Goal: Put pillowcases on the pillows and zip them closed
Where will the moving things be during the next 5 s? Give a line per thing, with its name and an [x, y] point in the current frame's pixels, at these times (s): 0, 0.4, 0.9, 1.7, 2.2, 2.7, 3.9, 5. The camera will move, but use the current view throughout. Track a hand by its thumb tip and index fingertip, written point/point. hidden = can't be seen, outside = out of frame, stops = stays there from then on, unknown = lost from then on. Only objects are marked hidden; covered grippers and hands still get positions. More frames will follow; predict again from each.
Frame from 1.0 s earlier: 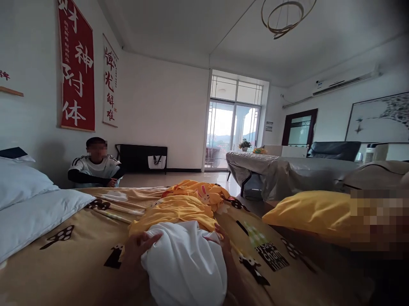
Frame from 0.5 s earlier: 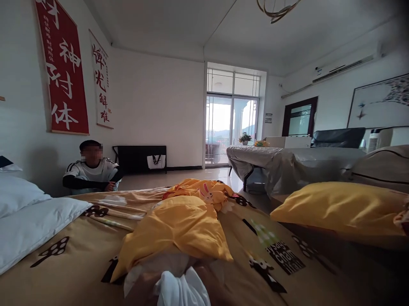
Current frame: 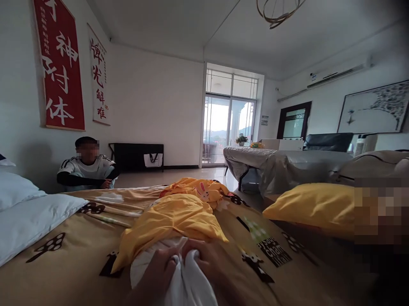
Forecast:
white pillow insert: [174, 268] [171, 276] [185, 274] [181, 296] [175, 286] [170, 279] [185, 268] [200, 260]
yellow rabbit-print pillowcase: [174, 221] [174, 221] [174, 221] [171, 231] [172, 225] [173, 223] [179, 223] [176, 225]
left hand: [169, 265]/[174, 265] [187, 276]/[186, 271] [190, 242]/[191, 247] [156, 275]/[156, 281] [165, 247]/[167, 242] [154, 241]/[149, 244] [151, 256]/[157, 245] [177, 234]/[180, 230]
right hand: [192, 266]/[188, 265] [183, 278]/[181, 248] [200, 296]/[199, 270] [207, 288]/[207, 271] [197, 290]/[187, 276] [177, 257]/[175, 250] [201, 243]/[198, 243] [180, 289]/[178, 259]

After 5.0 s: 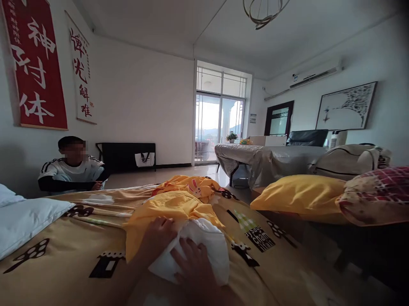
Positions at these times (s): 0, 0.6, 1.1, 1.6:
white pillow insert: [192, 248] [190, 244] [192, 239] [182, 245]
left hand: [169, 226]/[172, 222] [153, 233]/[155, 230] [160, 235]/[164, 232] [147, 249]/[154, 246]
right hand: [174, 275]/[171, 249] [181, 243]/[180, 227] [167, 239]/[164, 233] unknown

